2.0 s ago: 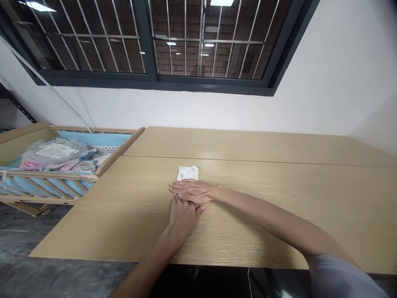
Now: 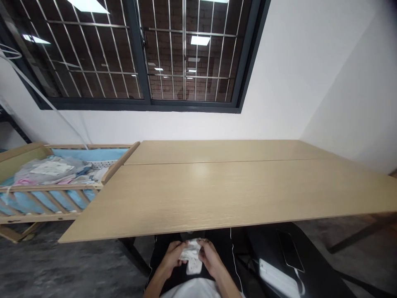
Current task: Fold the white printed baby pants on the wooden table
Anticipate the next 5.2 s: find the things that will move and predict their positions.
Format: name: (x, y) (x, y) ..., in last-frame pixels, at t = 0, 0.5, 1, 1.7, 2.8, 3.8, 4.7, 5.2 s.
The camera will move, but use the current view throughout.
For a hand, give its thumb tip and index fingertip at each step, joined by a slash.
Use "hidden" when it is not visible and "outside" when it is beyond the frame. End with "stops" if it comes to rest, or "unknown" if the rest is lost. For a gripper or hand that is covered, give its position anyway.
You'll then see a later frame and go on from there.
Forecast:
white printed baby pants: (193, 254) (194, 242) (195, 245) (197, 256) (191, 188) (191, 188) (188, 187) (175, 193)
left hand: (190, 235)/(187, 246) (194, 245)/(193, 235) (192, 236)/(195, 233) (179, 254)/(185, 249) (169, 160)/(168, 164) (185, 164)/(182, 162) (215, 208)/(211, 215) (169, 212)/(169, 229)
right hand: (198, 241)/(200, 243) (196, 228)/(196, 229) (196, 230)/(193, 233) (213, 261)/(206, 249) (209, 161)/(206, 159) (201, 164)/(202, 162) (199, 162)/(199, 162) (178, 162)/(178, 158)

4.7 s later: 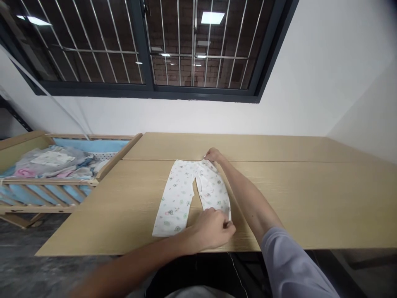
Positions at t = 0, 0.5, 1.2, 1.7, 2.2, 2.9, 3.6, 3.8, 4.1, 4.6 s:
white printed baby pants: (194, 190) (178, 198) (175, 197) (175, 197) (175, 197) (179, 203) (181, 183) (181, 180) (183, 182) (181, 179)
left hand: (229, 226)/(222, 237) (169, 229)/(167, 251) (177, 252)/(171, 230) (177, 257)/(179, 233) (177, 255)/(179, 233) (153, 258)/(170, 253) (171, 164)/(174, 165) (174, 163)/(174, 164) (176, 169)/(173, 167) (186, 208)/(181, 200)
right hand: (207, 161)/(206, 160) (182, 159)/(182, 154) (159, 202)/(153, 185) (170, 195)/(162, 184) (175, 170)/(171, 162) (191, 259)/(180, 249) (186, 165)/(184, 163) (187, 163)/(185, 164) (185, 164)/(186, 159) (168, 197)/(160, 191)

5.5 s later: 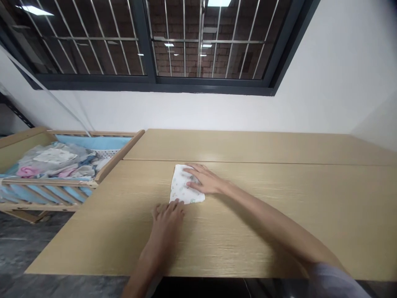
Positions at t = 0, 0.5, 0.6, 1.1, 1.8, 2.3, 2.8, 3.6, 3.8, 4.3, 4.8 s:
white printed baby pants: (187, 185) (190, 187) (191, 188) (193, 179) (193, 180) (193, 180) (195, 177) (192, 190) stops
left hand: (181, 212)/(185, 207) (171, 207)/(178, 209) (174, 203)/(178, 207) (179, 170)/(182, 172) (197, 188)/(191, 170) (191, 194)/(190, 176) (185, 179)/(188, 177) (195, 202)/(186, 193) (205, 217)/(193, 205) (203, 215)/(193, 199) (182, 192)/(174, 193)
right hand: (187, 185)/(183, 172) (204, 206)/(201, 206) (205, 205)/(201, 205) (204, 169)/(202, 166) (192, 190)/(190, 172) (199, 193)/(197, 174) (205, 177)/(200, 172) (187, 177)/(183, 166) (185, 204)/(172, 193) (192, 181)/(185, 172) (192, 179)/(193, 176)

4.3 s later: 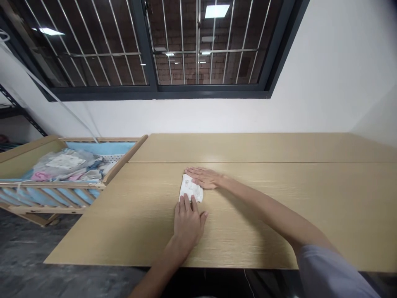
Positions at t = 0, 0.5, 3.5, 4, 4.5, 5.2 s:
white printed baby pants: (191, 189) (192, 188) (212, 277) (217, 286) (202, 208) (198, 191)
left hand: (202, 212)/(193, 197) (183, 190)/(175, 192) unknown
right hand: (192, 181)/(185, 172) (193, 178)/(193, 176) (229, 280)/(219, 266) (266, 280)/(267, 276) (235, 166)/(234, 161) (216, 160)/(213, 157)

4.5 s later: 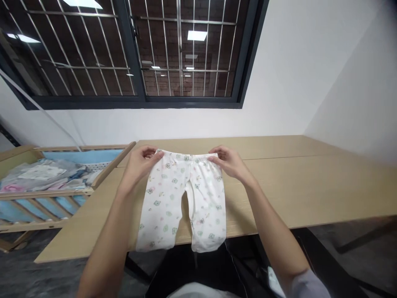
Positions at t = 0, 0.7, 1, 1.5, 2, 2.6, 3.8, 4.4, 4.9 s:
white printed baby pants: (185, 190) (186, 189) (186, 190) (186, 190) (186, 190) (172, 197) (168, 197) stops
left hand: (165, 154)/(160, 155) (172, 162)/(169, 161) (176, 163)/(171, 161) (236, 228)/(220, 228) (221, 216)/(216, 224) (163, 220)/(160, 242) (168, 256)/(166, 231) (167, 253)/(167, 230) (157, 239)/(159, 225)
right hand: (210, 159)/(210, 156) (201, 161)/(198, 158) (200, 163)/(198, 161) (199, 165)/(200, 165) (198, 163)/(198, 161) (177, 160)/(177, 155) (156, 235)/(142, 221) (168, 178)/(165, 170) (168, 188)/(164, 184)

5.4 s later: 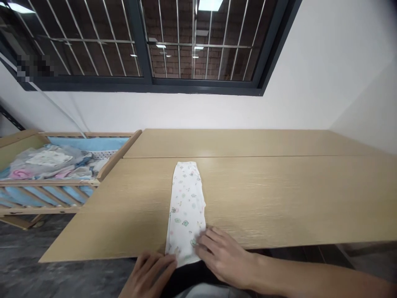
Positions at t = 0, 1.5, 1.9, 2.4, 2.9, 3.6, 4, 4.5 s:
white printed baby pants: (186, 209) (187, 176) (187, 176) (187, 176) (187, 176) (192, 174) (191, 172) (192, 170)
left hand: (161, 271)/(179, 265) (199, 204)/(186, 193) (195, 209)/(187, 197) (195, 209)/(188, 196) (180, 203)/(185, 198) (178, 169)/(179, 171) (181, 165)/(182, 166) (195, 175)/(190, 161)
right hand: (203, 258)/(192, 251) (176, 187)/(165, 177) (176, 194)/(166, 185) (183, 168)/(178, 161) (194, 192)/(191, 185) (202, 167)/(200, 172) (202, 164)/(200, 163) (194, 174)/(193, 160)

